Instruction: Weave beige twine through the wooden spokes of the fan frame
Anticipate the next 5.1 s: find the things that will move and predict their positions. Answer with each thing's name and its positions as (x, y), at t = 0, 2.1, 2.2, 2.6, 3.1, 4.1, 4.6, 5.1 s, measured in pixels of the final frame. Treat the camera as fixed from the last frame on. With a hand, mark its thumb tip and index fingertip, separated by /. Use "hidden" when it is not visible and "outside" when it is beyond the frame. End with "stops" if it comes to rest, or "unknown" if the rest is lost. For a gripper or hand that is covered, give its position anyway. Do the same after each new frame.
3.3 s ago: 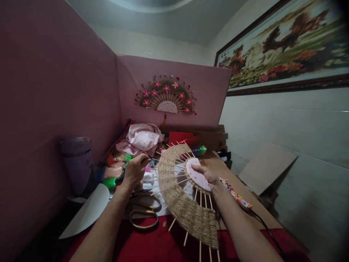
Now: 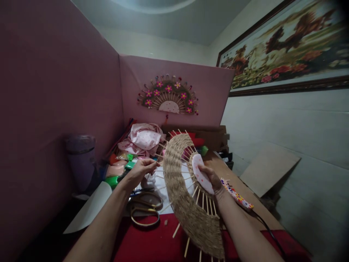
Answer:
woven fan frame with wooden spokes: (187, 183) (202, 146) (206, 144) (230, 142) (217, 142) (183, 153) (163, 157) (156, 153)
beige twine strand: (159, 163) hidden hidden (162, 154) (192, 176) (191, 169) (190, 166) (187, 166)
right hand: (197, 166)/(192, 167) (223, 153)/(211, 148) (228, 152)/(215, 147) (248, 155)/(235, 147) (232, 154)/(223, 149) unknown

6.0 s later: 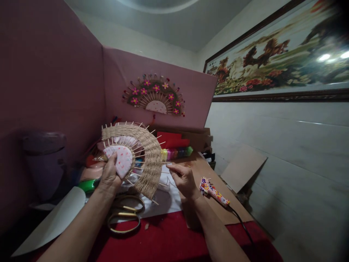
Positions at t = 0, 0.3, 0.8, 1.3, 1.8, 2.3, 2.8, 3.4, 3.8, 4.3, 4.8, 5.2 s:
woven fan frame with wooden spokes: (137, 154) (138, 155) (138, 154) (137, 154) (137, 153) (134, 151) (131, 149) (132, 147) (131, 147) (131, 147) (134, 152) (140, 155)
beige twine strand: (166, 167) (166, 171) (165, 171) (165, 173) (164, 172) (164, 175) (162, 179) (166, 177) (163, 178) (163, 177) (167, 174) (167, 173)
left hand: (117, 154)/(121, 150) (118, 154)/(122, 150) (124, 156)/(123, 151) (123, 155)/(123, 151) (121, 155)/(123, 150) (122, 155)/(121, 150) (119, 154)/(120, 149) (122, 153)/(121, 146) (119, 153)/(120, 146) (118, 154)/(119, 147) (124, 156)/(123, 149) (128, 156)/(130, 151)
right hand: (170, 170)/(166, 168) (168, 173)/(164, 172) (167, 174)/(163, 171) (167, 175)/(164, 174) (168, 175)/(164, 174) (165, 176)/(160, 176) (165, 180)/(162, 181) (167, 179)/(165, 178) (164, 182)/(164, 184) (164, 178)/(161, 178) (171, 172)/(170, 174) (168, 172)/(166, 176)

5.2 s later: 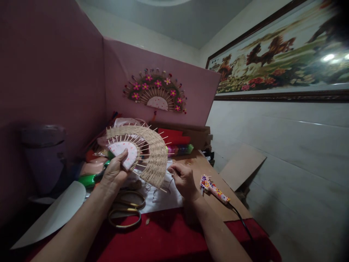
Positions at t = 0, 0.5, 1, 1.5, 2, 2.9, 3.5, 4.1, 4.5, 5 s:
woven fan frame with wooden spokes: (141, 151) (144, 154) (145, 158) (147, 161) (147, 161) (152, 168) (151, 168) (149, 166) (147, 170) (147, 177)
beige twine strand: (169, 169) (172, 163) (173, 165) (171, 167) (171, 165) (178, 162) (180, 161) (181, 159) stops
left hand: (129, 151)/(131, 146) (130, 151)/(134, 147) (133, 154)/(136, 148) (134, 155)/(137, 150) (133, 153)/(137, 149) (140, 159)/(144, 156) (141, 157)/(143, 154) (137, 157)/(141, 154) (137, 158)/(142, 158) (139, 161)/(143, 159)
right hand: (170, 168)/(168, 172) (174, 164)/(172, 166) (175, 164)/(176, 166) (174, 165)/(174, 168) (172, 165)/(170, 166) (180, 161)/(180, 163) (183, 161)/(181, 162) (183, 159)/(181, 160) (185, 158)/(185, 160) (186, 158)/(185, 160)

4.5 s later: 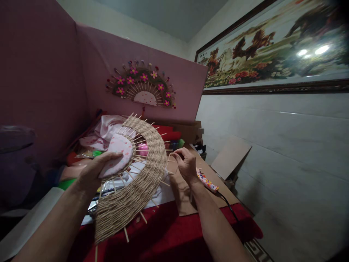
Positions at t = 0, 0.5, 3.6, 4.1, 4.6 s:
woven fan frame with wooden spokes: (135, 169) (135, 176) (133, 181) (134, 178) (134, 176)
beige twine strand: (170, 156) (172, 155) (178, 159) stops
right hand: (173, 153)/(174, 156) (174, 153)/(174, 156) (184, 151)/(183, 152) (184, 150)/(182, 152) (187, 150)/(185, 151)

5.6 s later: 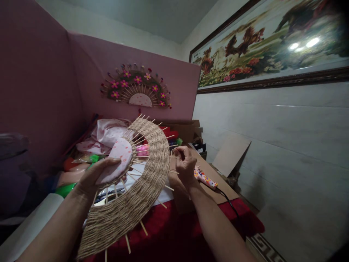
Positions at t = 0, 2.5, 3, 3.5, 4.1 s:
woven fan frame with wooden spokes: (132, 178) (136, 185) (154, 150) (168, 130) (131, 73)
beige twine strand: (172, 154) (177, 149) hidden hidden (147, 139)
left hand: (120, 163)/(127, 160) (120, 164)/(129, 157) (135, 144)/(140, 139) (145, 122)/(153, 119) (101, 68)/(115, 71)

